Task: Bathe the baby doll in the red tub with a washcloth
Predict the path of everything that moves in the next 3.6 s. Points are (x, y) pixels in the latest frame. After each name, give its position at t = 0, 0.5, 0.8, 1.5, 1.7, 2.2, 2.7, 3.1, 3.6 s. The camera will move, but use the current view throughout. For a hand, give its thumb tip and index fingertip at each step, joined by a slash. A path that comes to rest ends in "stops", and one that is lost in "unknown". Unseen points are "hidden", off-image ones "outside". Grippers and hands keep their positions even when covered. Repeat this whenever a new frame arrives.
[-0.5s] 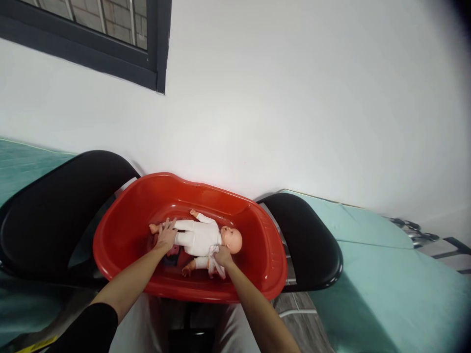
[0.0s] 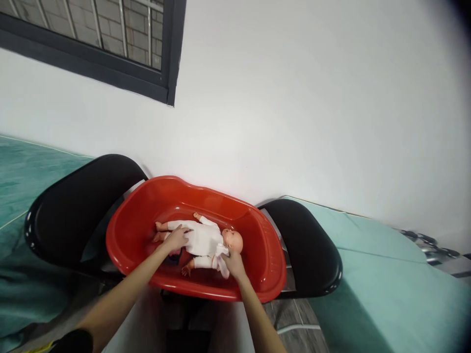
white printed washcloth: (221, 260) (224, 269) (222, 268) (222, 273) (221, 272) (225, 276) (225, 286) stops
left hand: (184, 240)/(190, 231) (134, 349)/(145, 326) (144, 342)/(146, 316) (170, 272)/(167, 275) (171, 275)/(166, 279) (175, 279)/(169, 283) (171, 284)/(167, 288) stops
right hand: (222, 255)/(220, 254) (229, 276)/(227, 274) (226, 276)/(225, 274) (225, 277)/(225, 279) (225, 277)/(225, 281) (229, 279)/(229, 282) (228, 292)/(226, 289) stops

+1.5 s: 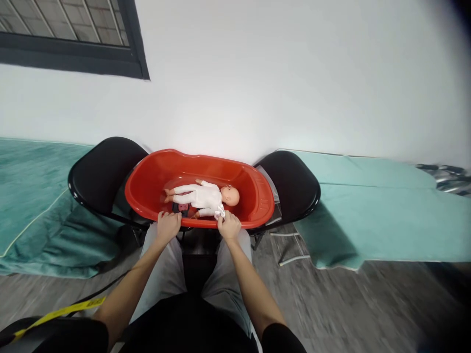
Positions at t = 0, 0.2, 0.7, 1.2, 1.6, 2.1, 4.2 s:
white printed washcloth: (220, 213) (219, 212) (223, 215) (223, 221) (222, 221) (223, 222) (206, 246)
left hand: (178, 214)/(177, 218) (179, 216)/(177, 221) (182, 217)/(180, 222) (181, 222)/(180, 226) (180, 221)/(180, 226) (181, 221)/(180, 226) (204, 241)/(207, 233)
right hand: (222, 215)/(223, 217) (222, 215)/(223, 218) (226, 217)/(227, 219) (225, 224)/(225, 224) (225, 224)/(224, 223) (225, 224)/(224, 223) (228, 223)/(203, 228)

